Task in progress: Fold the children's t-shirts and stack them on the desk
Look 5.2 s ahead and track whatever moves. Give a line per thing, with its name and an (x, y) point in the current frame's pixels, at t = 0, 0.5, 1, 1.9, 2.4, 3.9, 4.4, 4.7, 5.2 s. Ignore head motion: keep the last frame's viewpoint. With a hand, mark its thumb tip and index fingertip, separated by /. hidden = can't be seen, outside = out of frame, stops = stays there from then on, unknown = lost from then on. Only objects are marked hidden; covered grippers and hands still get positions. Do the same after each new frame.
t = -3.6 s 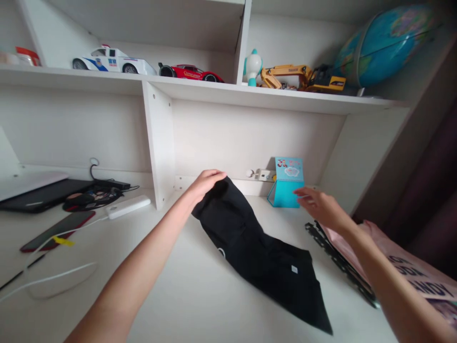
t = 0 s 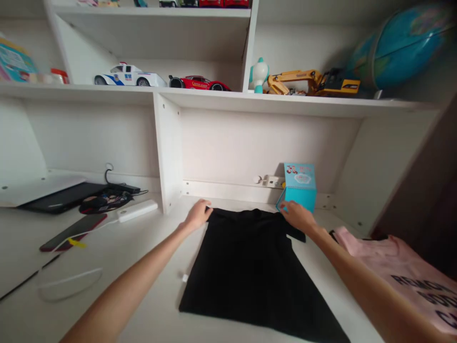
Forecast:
black t-shirt with white lettering: (253, 269) (250, 266) (245, 266) (246, 269) (246, 268) (258, 279) (267, 283) (267, 285) (262, 281)
left hand: (213, 210)/(213, 204) (231, 248)/(229, 253) (225, 243)/(223, 230) (208, 227)/(205, 216) unknown
right hand: (283, 209)/(281, 206) (272, 255)/(269, 246) (261, 221)/(262, 210) (279, 228)/(277, 219) (259, 239)/(260, 227) unknown

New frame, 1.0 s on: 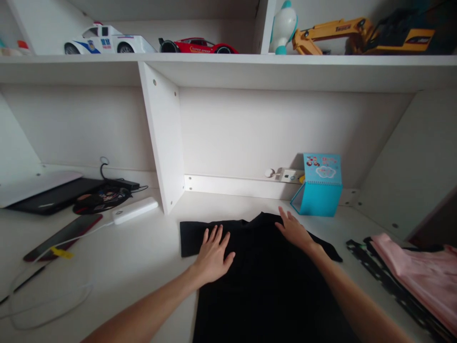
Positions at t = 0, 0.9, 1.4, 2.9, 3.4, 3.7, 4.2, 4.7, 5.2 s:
black t-shirt with white lettering: (261, 281) (261, 282) (261, 282) (277, 296) (287, 300) (288, 305) (284, 303) (279, 297) (278, 297)
left hand: (236, 254)/(233, 236) (215, 232)/(211, 218) unknown
right hand: (277, 225)/(277, 211) (298, 232)/(295, 221) (277, 248)/(277, 231) unknown

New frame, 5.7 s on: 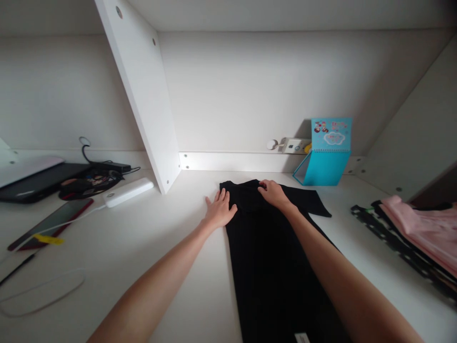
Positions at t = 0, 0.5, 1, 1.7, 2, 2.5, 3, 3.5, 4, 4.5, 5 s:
black t-shirt with white lettering: (280, 259) (278, 254) (284, 245) (284, 262) (287, 264) (285, 269) (282, 277) (283, 275) (276, 271) (272, 263) (266, 251)
left hand: (235, 204)/(229, 193) (235, 205)/(228, 192) (234, 206)/(229, 191) (234, 204)/(229, 192) (238, 204)/(236, 193) (237, 204)/(236, 193) (235, 199)/(235, 197) (240, 181)/(240, 183) (241, 197)/(237, 185) (249, 209)/(241, 198) (251, 215)/(234, 190)
right hand: (258, 190)/(260, 187) (238, 185)/(240, 182) (221, 184)/(224, 180) (299, 200)/(304, 195) (311, 199)/(315, 200) (264, 186)/(264, 182) (325, 256)/(330, 257) outside/(378, 331) outside/(338, 342) (271, 208)/(263, 198) (254, 196)/(261, 184)

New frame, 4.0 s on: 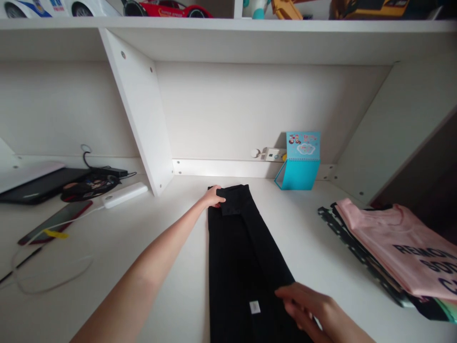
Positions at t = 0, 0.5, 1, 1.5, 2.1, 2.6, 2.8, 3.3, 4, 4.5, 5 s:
black t-shirt with white lettering: (244, 259) (246, 255) (243, 247) (241, 244) (241, 249) (240, 256) (242, 258) (241, 262) (242, 243) (242, 240) (240, 237)
left hand: (225, 200)/(222, 190) (230, 210)/(225, 201) (231, 215)/(220, 193) (230, 196)/(224, 186) unknown
right hand: (288, 308)/(274, 302) (246, 209)/(242, 200) (236, 199)/(244, 189) (234, 194)/(240, 186) (236, 195)/(242, 186) outside/(271, 288) outside/(286, 294) outside/(279, 308) (262, 212)/(260, 211) (257, 205)/(253, 204) (255, 208)/(258, 209)

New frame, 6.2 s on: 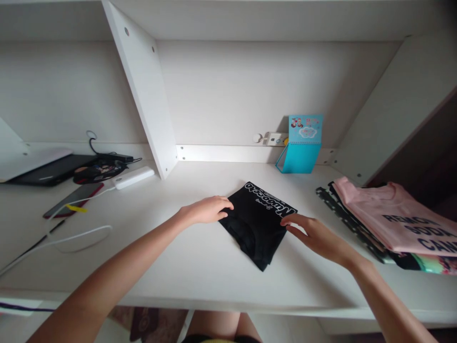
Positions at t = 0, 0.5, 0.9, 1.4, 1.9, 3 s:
black t-shirt with white lettering: (257, 221) (258, 223) (242, 237) (244, 243) (262, 230) (264, 230)
left hand: (227, 214)/(235, 212) (228, 217)/(230, 214) (241, 210)/(234, 203) (239, 220)/(237, 201) (249, 189)/(242, 177) (241, 224)/(241, 215)
right hand: (289, 226)/(282, 226) (289, 224)/(279, 217) (259, 268)/(252, 273) (258, 244)/(267, 221) (290, 285)/(290, 255) (289, 222)/(291, 221)

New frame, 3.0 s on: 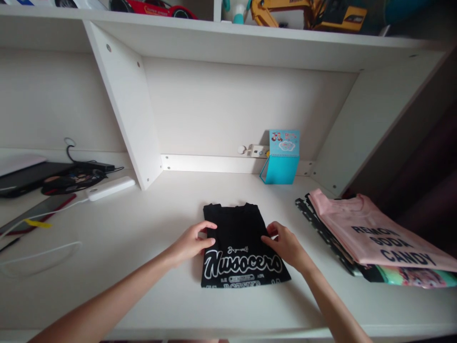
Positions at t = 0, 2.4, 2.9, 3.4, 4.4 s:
green and gray striped t-shirt: hidden hidden (142, 201) (142, 151) (216, 238)
pile of colorful t-shirts: hidden hidden hidden (121, 214) (130, 212)
right hand: (266, 236)/(268, 235) (242, 136)/(235, 140) (158, 206)/(165, 203) (197, 124)/(201, 127) (260, 221)/(260, 227)

